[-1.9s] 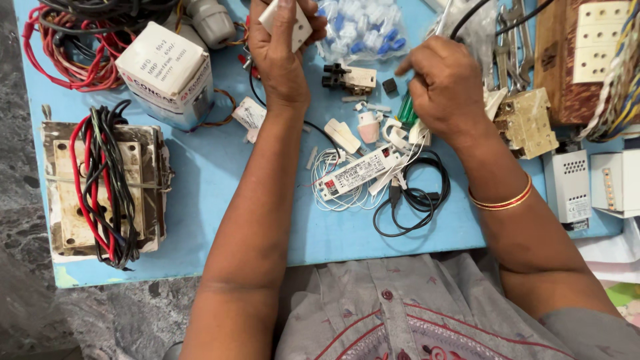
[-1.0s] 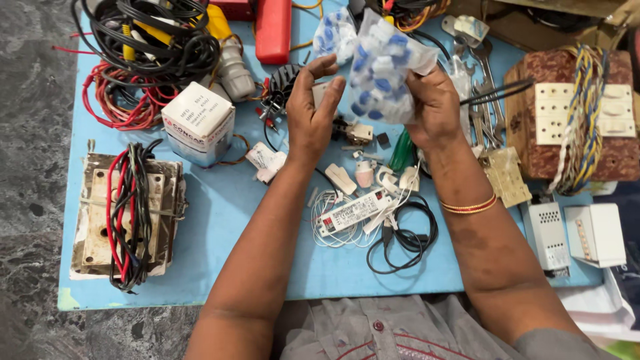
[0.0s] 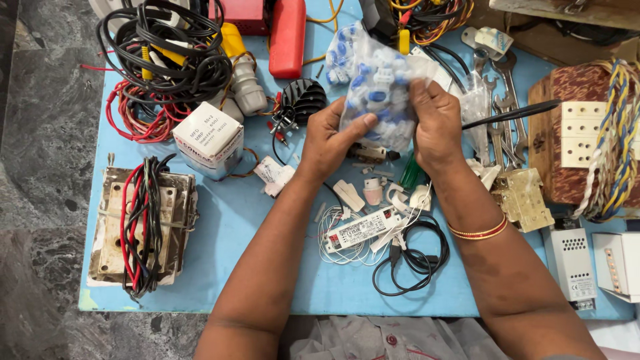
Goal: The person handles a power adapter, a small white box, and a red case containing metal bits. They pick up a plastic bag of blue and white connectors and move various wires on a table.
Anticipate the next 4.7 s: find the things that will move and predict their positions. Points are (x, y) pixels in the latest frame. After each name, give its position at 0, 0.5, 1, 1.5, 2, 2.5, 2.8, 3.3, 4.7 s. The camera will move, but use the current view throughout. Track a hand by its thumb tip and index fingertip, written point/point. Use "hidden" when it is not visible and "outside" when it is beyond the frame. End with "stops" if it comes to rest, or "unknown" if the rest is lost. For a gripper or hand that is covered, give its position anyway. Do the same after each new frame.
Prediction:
plastic bag of blue and white connectors: (382, 92) (375, 75) (368, 96) (391, 93) (384, 99) (308, 60) (322, 58) (307, 53) (355, 78)
plastic bag of blue and white connectors: (343, 54) (343, 54) (343, 54) (343, 54) (343, 54) (343, 54) (347, 59) (354, 67) hidden
left hand: (372, 119)/(374, 102) (354, 111)/(355, 86) (353, 111)/(345, 76) (381, 140)/(356, 79) (380, 138)/(369, 87) (316, 78)/(313, 63) (329, 82)/(326, 62) (320, 79)/(318, 56) (354, 109)/(340, 54)
right hand: (416, 84)/(399, 79) (382, 120)/(383, 93) (381, 128)/(382, 89) (403, 98)/(398, 84) (410, 95)/(395, 91) (412, 85)/(414, 66) (386, 94)/(381, 62) (410, 38)/(409, 35) (397, 69)/(387, 76)

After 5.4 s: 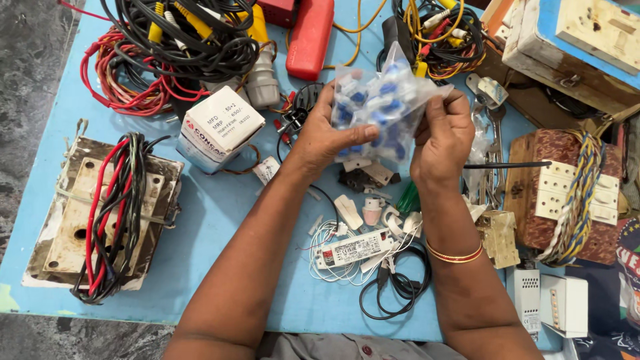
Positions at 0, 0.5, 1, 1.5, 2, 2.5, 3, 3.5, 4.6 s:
plastic bag of blue and white connectors: (378, 112) (374, 109) (387, 120) (395, 127) (382, 111) (401, 114) (398, 116) (394, 109) (383, 121)
left hand: (376, 135)/(360, 77) (368, 132)/(347, 71) (368, 135)/(351, 70) (346, 103)/(362, 87) (365, 130)/(347, 73) (374, 140)/(366, 105) (376, 148)/(368, 106) (369, 136)/(362, 99) (347, 105)/(354, 91)
right hand: (433, 97)/(430, 98) (391, 119)/(409, 87) (408, 105)/(404, 91) (399, 115)/(407, 95) (386, 132)/(392, 88) (407, 115)/(408, 91) (422, 107)/(406, 92) (389, 131)/(390, 92) (375, 134)/(382, 101)

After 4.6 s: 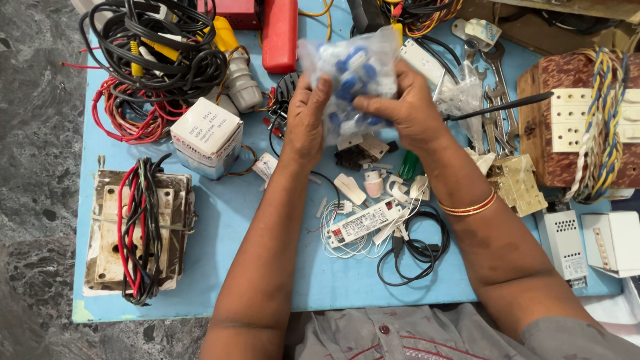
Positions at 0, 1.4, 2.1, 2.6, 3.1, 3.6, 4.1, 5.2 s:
plastic bag of blue and white connectors: (350, 85) (382, 99) stops
black power adapter with cable: (367, 15) (367, 15) (367, 15) (367, 15) (354, 4) outside outside outside
tangle of yellow, red and black wires: (422, 14) (422, 14) outside outside outside stops
left hand: (325, 79)/(334, 64) (319, 70)/(317, 51) (327, 70)/(325, 53) (329, 70)/(327, 53) (330, 72)/(329, 55) (324, 73)/(323, 56) (379, 109)/(341, 39) outside
right hand: (361, 101)/(364, 66) (372, 37)/(389, 30) (419, 8)/outside (429, 14)/(433, 2) (355, 34)/(378, 4) outside outside (548, 59)/(481, 101)

